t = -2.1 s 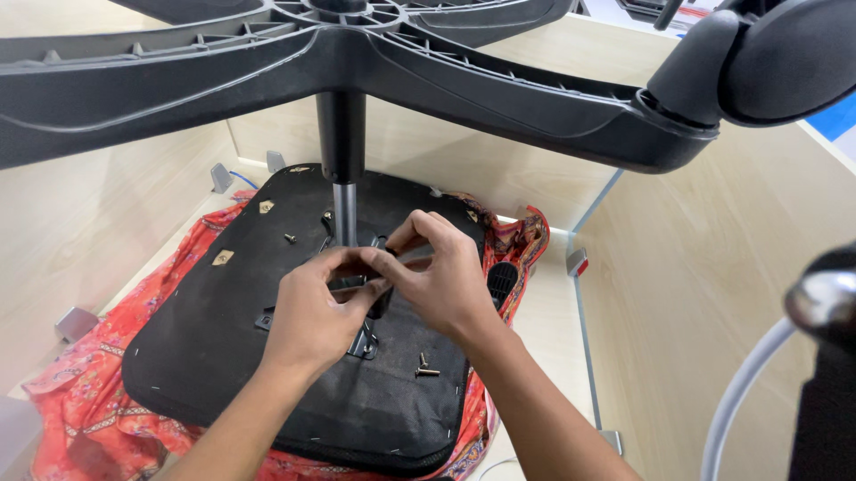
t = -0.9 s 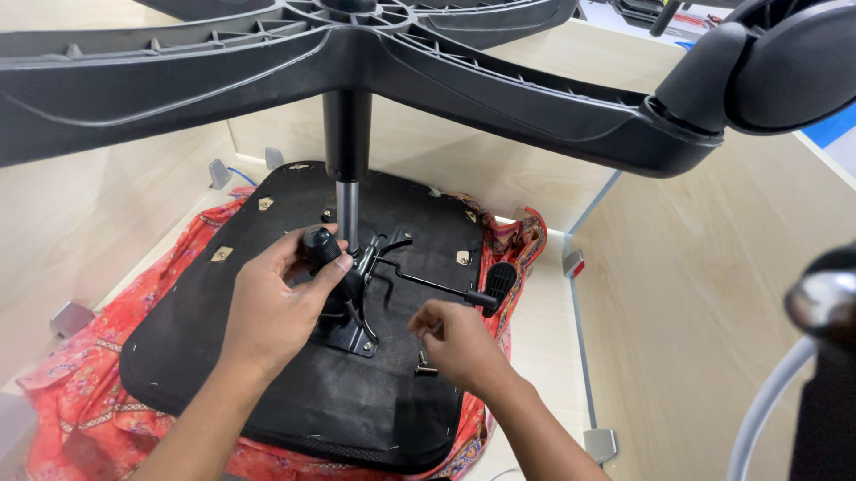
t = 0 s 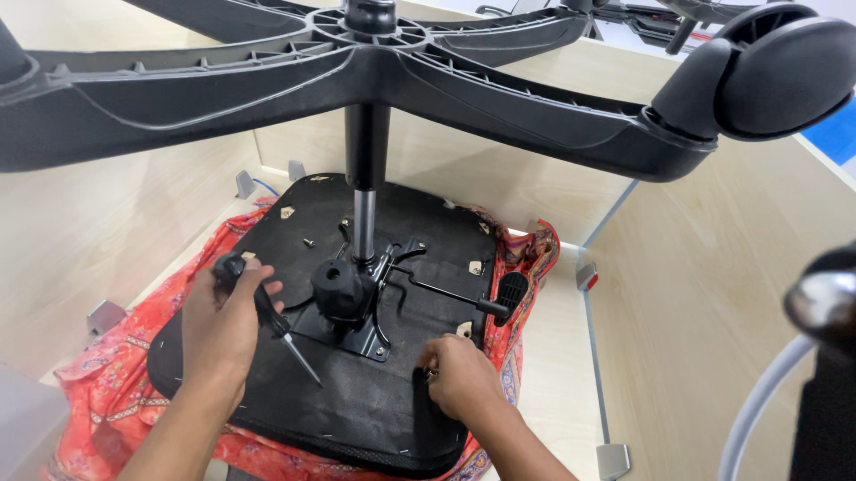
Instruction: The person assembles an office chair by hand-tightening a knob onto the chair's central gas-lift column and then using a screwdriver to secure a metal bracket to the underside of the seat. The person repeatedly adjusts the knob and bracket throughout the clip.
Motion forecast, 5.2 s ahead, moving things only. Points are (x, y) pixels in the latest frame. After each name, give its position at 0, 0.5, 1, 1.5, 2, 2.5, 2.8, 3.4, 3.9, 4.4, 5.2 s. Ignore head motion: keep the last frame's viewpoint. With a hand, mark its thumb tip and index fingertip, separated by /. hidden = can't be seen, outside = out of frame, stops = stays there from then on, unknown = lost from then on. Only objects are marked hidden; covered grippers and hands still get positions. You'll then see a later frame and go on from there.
black-handled screwdriver: (267, 313) (274, 351) (264, 353) (267, 358) (263, 307) (314, 271) (315, 275) (349, 285) (324, 301) (167, 304) (157, 293)
metal screw: (431, 373) (421, 366) (427, 326) (410, 327) (402, 331) (392, 222) (412, 211) (448, 218) (477, 221) (343, 292) (278, 320)
black five-star chair base with casters: (370, 51) (370, 51) (370, 51) (370, 51) (370, 51) (461, 73) (450, 68) (362, 54) (341, 50) (405, 57) (405, 57)
left hand: (253, 264)/(254, 262) (260, 288)/(265, 296) (244, 298)/(248, 301) (245, 300)/(246, 306) (209, 222)/(238, 254) (237, 136)/(296, 156) (245, 144)/(296, 153) (364, 185)/(394, 149) (319, 205)/(350, 183) (118, 210)/(142, 226) (162, 207)/(174, 212)
right hand: (440, 376)/(423, 367) (424, 367)/(412, 360) (425, 326)/(430, 318) (411, 325)/(411, 314) (402, 324)/(399, 315) (395, 203)/(351, 161) (414, 197)/(368, 146) (451, 196)/(441, 211) (477, 207)/(435, 170) (356, 281)/(356, 272) (292, 320)/(294, 312)

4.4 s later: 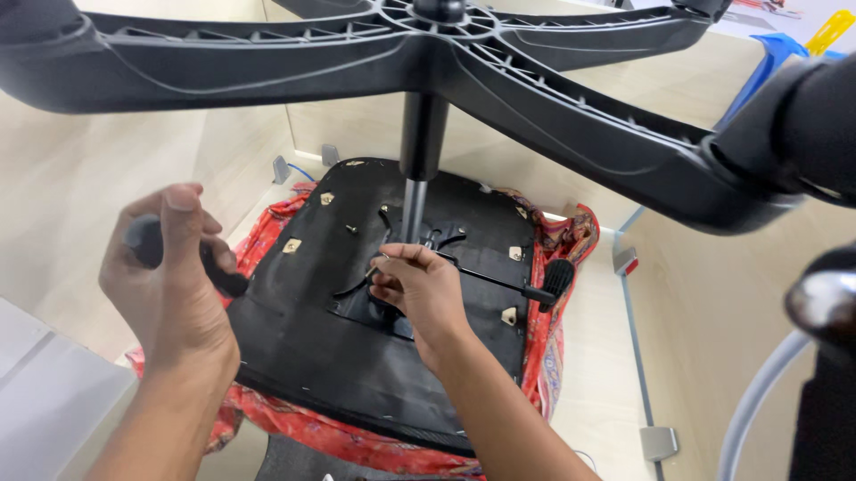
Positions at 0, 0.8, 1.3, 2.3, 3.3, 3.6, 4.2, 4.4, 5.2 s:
black-handled screwdriver: (221, 274) (202, 267) (245, 282) (283, 252) (302, 226) (297, 232) (290, 228) (298, 231) (303, 218)
metal screw: (373, 269) (314, 300) (316, 292) stops
left hand: (183, 186)/(196, 203) (205, 188)/(215, 192) (251, 216)/(256, 222) (283, 216)/(291, 207) (305, 228)/(307, 204) (303, 224)/(292, 202) (294, 212)/(288, 200) (305, 222)/(297, 202) (311, 212)/(306, 193)
right hand: (382, 260)/(381, 252) (318, 298)/(319, 291) (317, 291)/(313, 284) (301, 245)/(304, 202) (296, 238)/(302, 188) (297, 244)/(291, 186) (290, 233)/(278, 185) (292, 234)/(294, 186) (302, 239)/(319, 175)

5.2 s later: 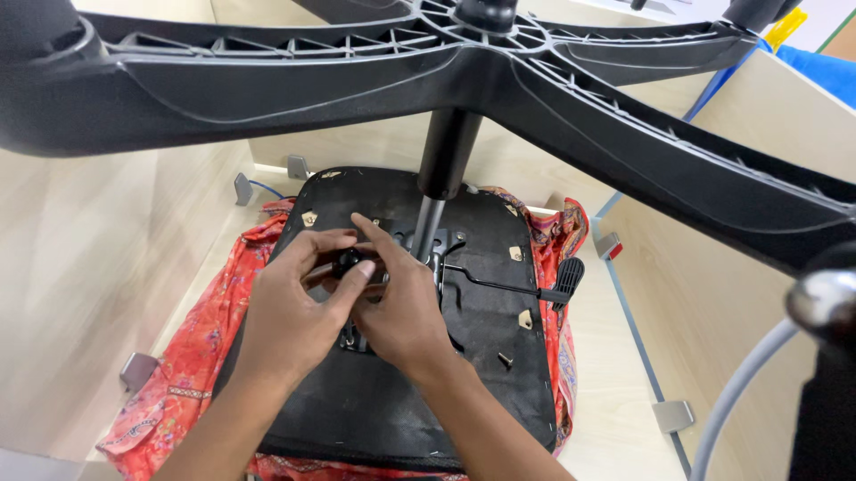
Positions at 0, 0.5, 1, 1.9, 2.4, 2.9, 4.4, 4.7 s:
left hand: (364, 265)/(350, 240) (366, 267)/(357, 250) (362, 271)/(351, 245) (361, 253)/(355, 230) (352, 256)/(352, 236) (346, 258)/(350, 231) (363, 274)/(355, 249) (350, 267)/(350, 237)
right hand: (349, 294)/(356, 214) (345, 292)/(359, 215) (341, 286)/(343, 220) (337, 283)/(345, 231) (335, 286)/(343, 245) (335, 277)/(343, 236) (341, 295)/(358, 269) (335, 290)/(344, 254)

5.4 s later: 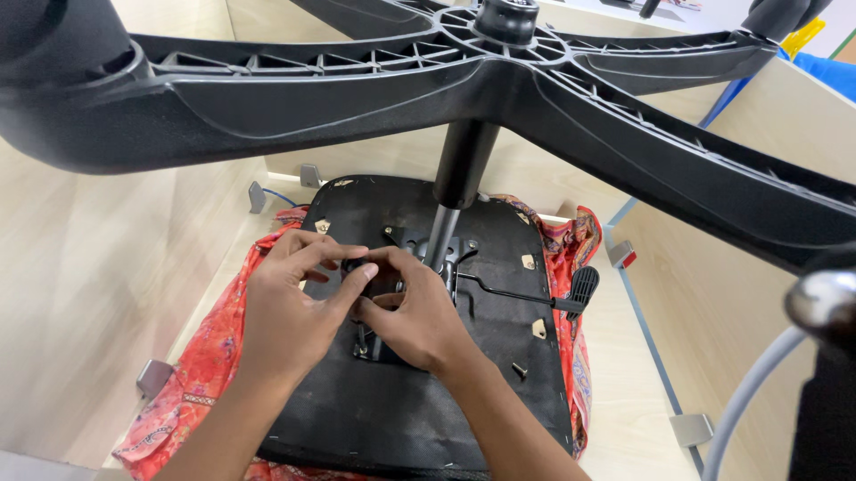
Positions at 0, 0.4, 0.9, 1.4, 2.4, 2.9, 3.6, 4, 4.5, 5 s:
left hand: (370, 272)/(364, 251) (375, 279)/(368, 257) (372, 274)/(367, 251) (380, 273)/(371, 251) (367, 268)/(364, 241) (371, 270)/(376, 239) (375, 276)/(373, 230) (368, 269)/(367, 237) stops

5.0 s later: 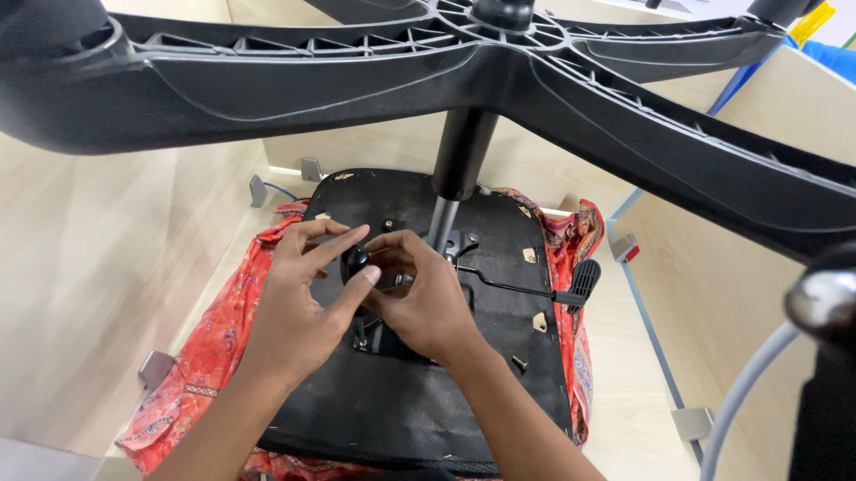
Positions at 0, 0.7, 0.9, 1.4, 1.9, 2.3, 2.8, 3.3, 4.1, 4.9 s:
left hand: (374, 278)/(363, 232) (356, 261)/(356, 233) (370, 271)/(361, 246) (365, 272)/(360, 239) (366, 276)/(364, 247) (368, 274)/(366, 246) (354, 266)/(358, 240) (362, 264)/(362, 235) (369, 276)/(372, 252) (348, 257)/(350, 234)
right hand: (357, 291)/(369, 249) (350, 280)/(364, 244) (353, 283)/(366, 247) (351, 284)/(365, 253) (352, 292)/(367, 260) (354, 288)/(369, 257) (348, 288)/(362, 253) (350, 282)/(360, 245) (354, 301)/(366, 268) (349, 285)/(359, 244)

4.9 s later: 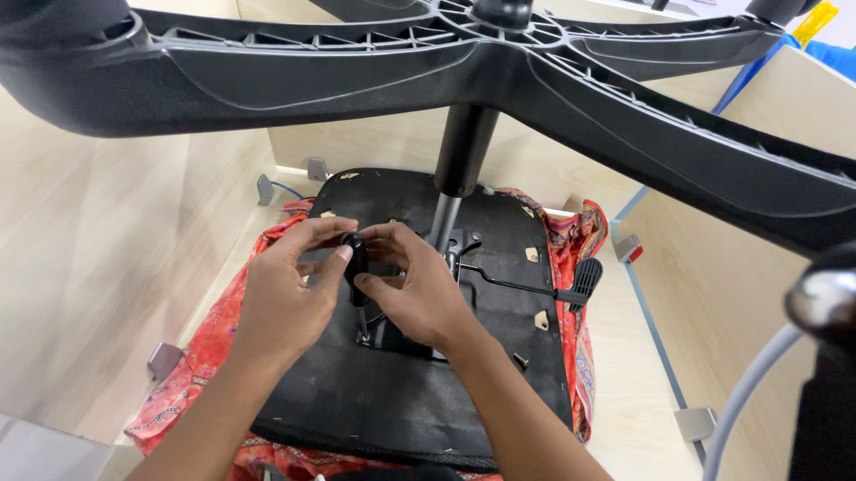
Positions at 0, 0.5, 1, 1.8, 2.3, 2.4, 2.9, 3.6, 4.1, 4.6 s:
left hand: (352, 250)/(354, 229) (366, 258)/(364, 230) (359, 258)/(359, 229) (359, 260)/(353, 231) (358, 259)/(357, 228) (364, 263)/(357, 227) (372, 266)/(367, 244) (346, 259)/(351, 221) (355, 269)/(352, 230) (338, 258)/(316, 201)
right hand: (353, 278)/(363, 239) (352, 277)/(370, 244) (352, 279)/(367, 249) (352, 284)/(364, 250) (349, 277)/(361, 242) (348, 283)/(367, 247) (352, 287)/(369, 257) (343, 283)/(352, 245) (345, 288)/(351, 258) (358, 291)/(371, 248)

